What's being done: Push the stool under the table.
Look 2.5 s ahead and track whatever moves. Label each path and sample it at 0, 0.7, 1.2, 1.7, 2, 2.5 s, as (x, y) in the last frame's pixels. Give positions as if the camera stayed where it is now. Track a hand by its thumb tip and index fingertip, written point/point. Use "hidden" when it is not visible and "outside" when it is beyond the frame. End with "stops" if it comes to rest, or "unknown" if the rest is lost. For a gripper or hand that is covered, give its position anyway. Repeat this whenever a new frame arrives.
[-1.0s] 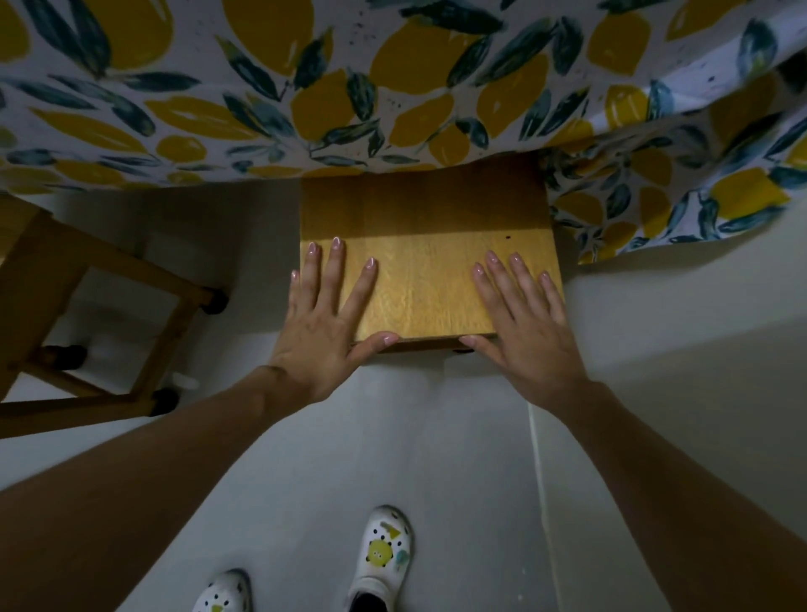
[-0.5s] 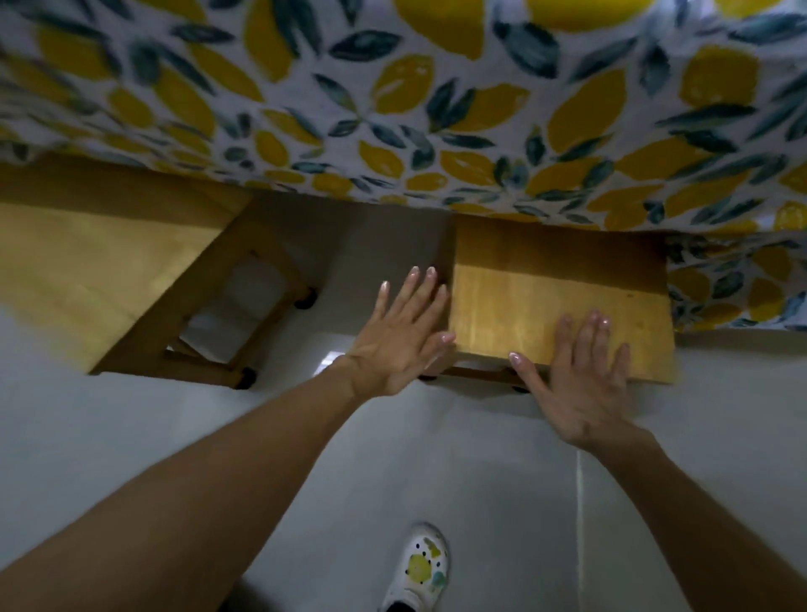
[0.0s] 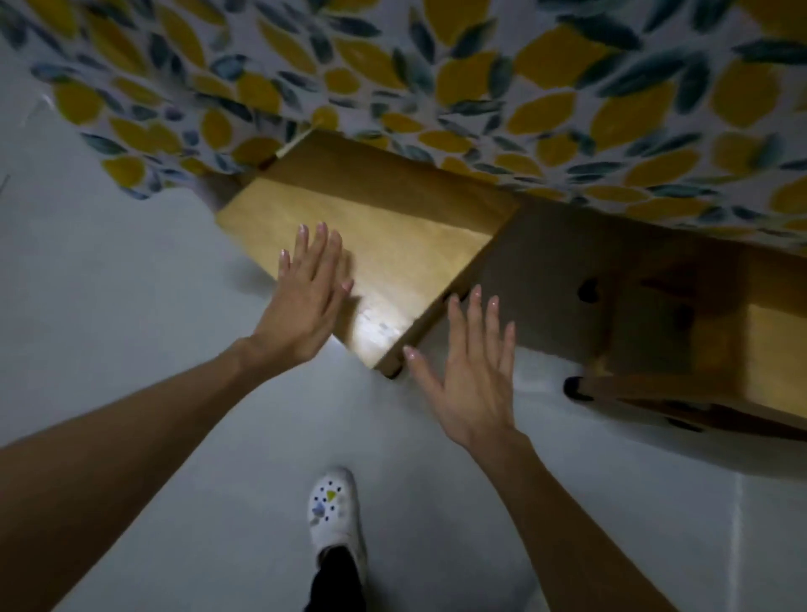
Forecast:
wooden stool: (368, 240) (389, 233) (355, 255) (348, 243) (348, 220) (359, 208)
left hand: (346, 277)/(334, 232) (299, 253)/(301, 208) (311, 351)/(277, 292) (285, 347)/(282, 286) (280, 293)/(280, 235) (288, 257)/(291, 205)
right hand: (413, 345)/(459, 295) (314, 319)/(366, 262) (347, 380)/(361, 300) (325, 357)/(357, 280) (317, 305)/(351, 235) (330, 270)/(361, 202)

